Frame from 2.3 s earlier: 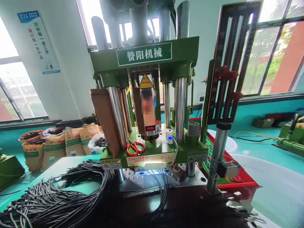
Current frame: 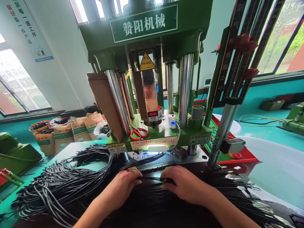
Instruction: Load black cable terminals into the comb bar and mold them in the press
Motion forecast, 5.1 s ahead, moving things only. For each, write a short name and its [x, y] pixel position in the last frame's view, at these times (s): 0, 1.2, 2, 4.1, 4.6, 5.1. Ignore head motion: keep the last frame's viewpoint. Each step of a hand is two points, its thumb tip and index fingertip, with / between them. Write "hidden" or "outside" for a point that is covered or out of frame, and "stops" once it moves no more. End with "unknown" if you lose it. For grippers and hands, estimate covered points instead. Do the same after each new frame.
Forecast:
metal comb bar: [153, 168] [153, 168] [153, 168] [153, 168] [147, 166] [197, 181]
bunch of black cables with terminals: [151, 179] [153, 193] [153, 193] hidden hidden [174, 213]
left hand: [141, 182]/[144, 183] [133, 209]/[136, 208] [142, 215]/[144, 197] unknown
right hand: [162, 185]/[161, 182] [165, 213]/[169, 200] [167, 206]/[166, 196] [203, 194]/[188, 176] [166, 169]/[167, 163] [207, 197]/[196, 185]

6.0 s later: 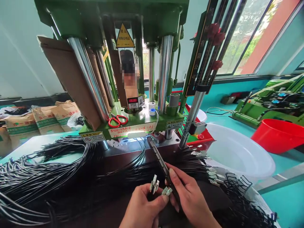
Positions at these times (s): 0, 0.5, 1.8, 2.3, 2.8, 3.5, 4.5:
metal comb bar: [164, 170] [162, 172] [160, 177] [168, 176] [166, 176] hidden [169, 181]
bunch of black cables with terminals: [158, 191] [157, 192] [154, 189] [152, 185] [156, 187] [155, 187] [158, 189]
left hand: [173, 192]/[165, 198] [172, 192]/[164, 198] [168, 190]/[163, 197] [159, 182]/[157, 184] [165, 180]/[159, 193] [163, 182]/[160, 193] [160, 181]/[160, 188]
right hand: [170, 171]/[163, 163] [167, 176]/[161, 166] [166, 181]/[160, 171] [173, 177]/[166, 169] [172, 179]/[165, 171] unknown

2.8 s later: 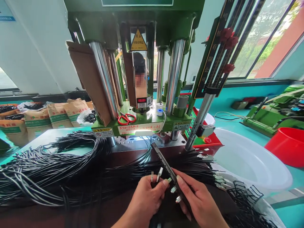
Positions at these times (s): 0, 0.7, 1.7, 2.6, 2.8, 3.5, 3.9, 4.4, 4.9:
metal comb bar: [171, 174] hidden [174, 178] [179, 181] [178, 183] [177, 183] [178, 182] [175, 184] [175, 187]
bunch of black cables with terminals: [161, 183] [160, 183] [163, 185] [166, 190] [166, 189] [169, 191] [169, 189] [167, 189] [166, 190]
left hand: [171, 177]/[164, 189] [168, 179]/[164, 189] [165, 178]/[165, 185] [154, 179]/[153, 177] [158, 174]/[155, 178] [165, 174]/[161, 181] [154, 173]/[151, 182] [156, 173]/[153, 182] [156, 174]/[155, 183]

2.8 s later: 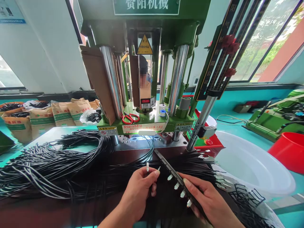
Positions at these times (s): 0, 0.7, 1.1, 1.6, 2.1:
left hand: [161, 172]/[157, 175] [167, 171]/[163, 179] [157, 169]/[154, 178] [159, 170]/[156, 179] [159, 171]/[157, 180]

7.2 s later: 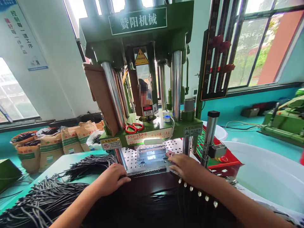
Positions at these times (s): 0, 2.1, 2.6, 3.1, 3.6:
metal comb bar: [148, 171] [142, 166] stops
bunch of black cables with terminals: [195, 198] [149, 156] [144, 159] [143, 159] [159, 164]
left hand: [133, 178]/[131, 181] [147, 154]/[148, 150] [139, 160]/[145, 149] unknown
right hand: [173, 167]/[171, 165] [151, 153]/[150, 153] [146, 153]/[147, 151] [145, 153]/[147, 152] [162, 150]/[161, 149]

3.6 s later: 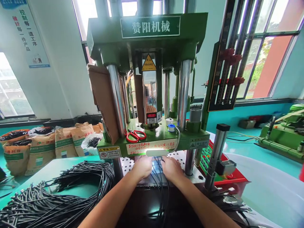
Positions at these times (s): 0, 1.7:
left hand: [155, 162]/[156, 157] [151, 167]/[148, 157]
right hand: [163, 161]/[162, 160] [155, 165]/[154, 157]

